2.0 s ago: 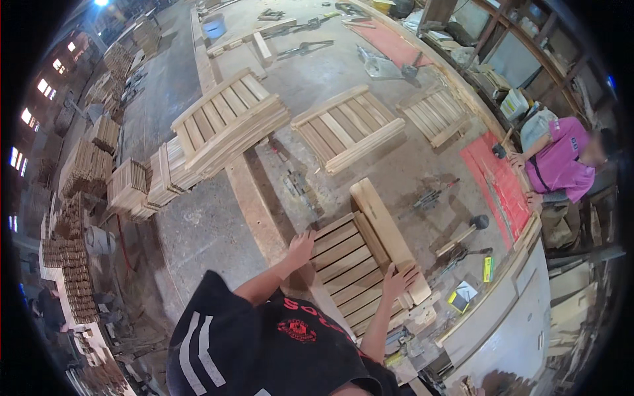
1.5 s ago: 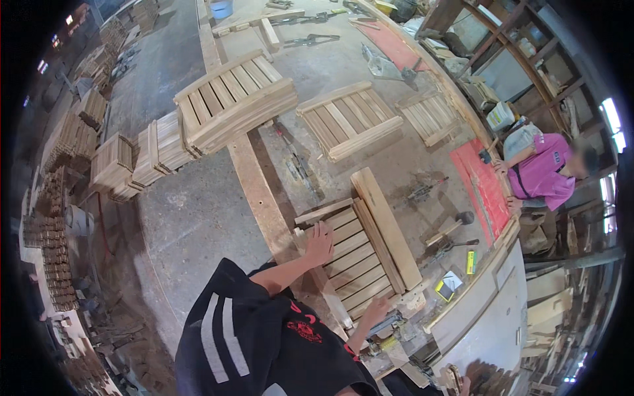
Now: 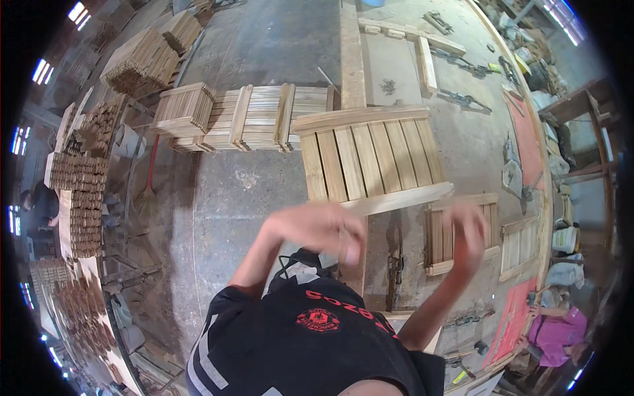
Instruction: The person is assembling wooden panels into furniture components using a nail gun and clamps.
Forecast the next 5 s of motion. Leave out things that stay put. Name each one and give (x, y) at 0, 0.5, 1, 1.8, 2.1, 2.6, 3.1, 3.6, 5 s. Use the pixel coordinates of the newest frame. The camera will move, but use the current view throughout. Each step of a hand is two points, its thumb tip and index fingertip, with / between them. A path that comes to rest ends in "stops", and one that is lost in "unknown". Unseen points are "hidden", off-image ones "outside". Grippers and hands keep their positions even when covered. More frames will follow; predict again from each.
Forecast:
slatted wooden panel: (458, 234) (458, 234) (458, 234) (458, 234) (458, 234) (464, 228) (473, 252) (417, 338) (386, 351)
metal toggle clamp: (394, 267) (394, 267) (394, 267) (394, 267) (394, 267) (394, 267) (394, 267) (394, 267) (382, 246)
left hand: (343, 257)/(346, 254) outside outside (370, 392)/(375, 394) (422, 373)/(433, 374) (458, 237)/(454, 243) (448, 239)/(442, 257) (424, 293)/(415, 285) (384, 205)/(389, 197)
right hand: (470, 224)/(463, 213) outside outside outside/(402, 378) (481, 373)/(474, 350) (446, 255)/(447, 270) (459, 265)/(456, 270) (392, 368)/(393, 371) (365, 365)/(367, 367)

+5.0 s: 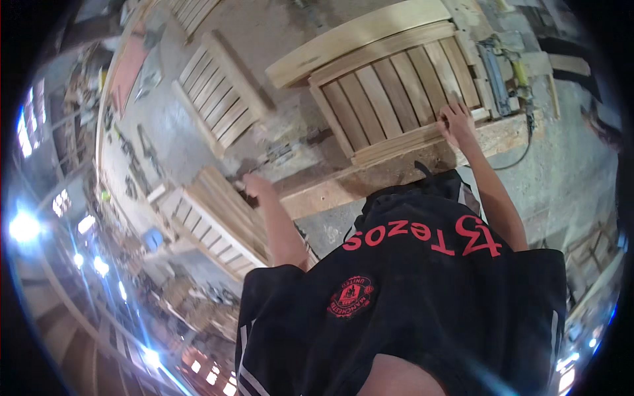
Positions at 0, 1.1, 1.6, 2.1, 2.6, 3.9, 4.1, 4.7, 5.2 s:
pneumatic nail gun: (503, 71) (503, 71) (503, 71) (503, 71) (503, 71) (503, 71) (503, 71) (492, 62) (475, 46)
metal toggle clamp: (277, 156) (285, 150) (298, 137) (280, 125) (280, 125) (280, 125) (280, 125) (290, 136) (282, 143)
left hand: (240, 188)/(233, 188) (275, 166)/(274, 174) (282, 136)/(281, 143) (266, 53)/(268, 61) outside outside (274, 31)/(277, 34) (269, 128)/(272, 132) (263, 134)/(267, 135)

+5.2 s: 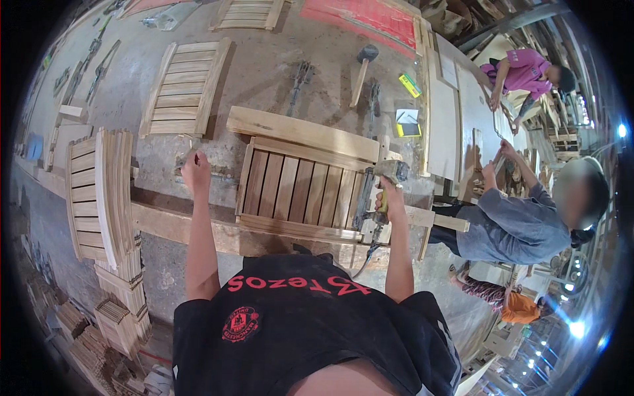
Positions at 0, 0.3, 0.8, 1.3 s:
pneumatic nail gun: (381, 190) (379, 189) (353, 178) (332, 172)
right hand: (382, 178)/(382, 186) (378, 178)/(379, 186) (352, 171)/(353, 178) (330, 165)/(333, 171)

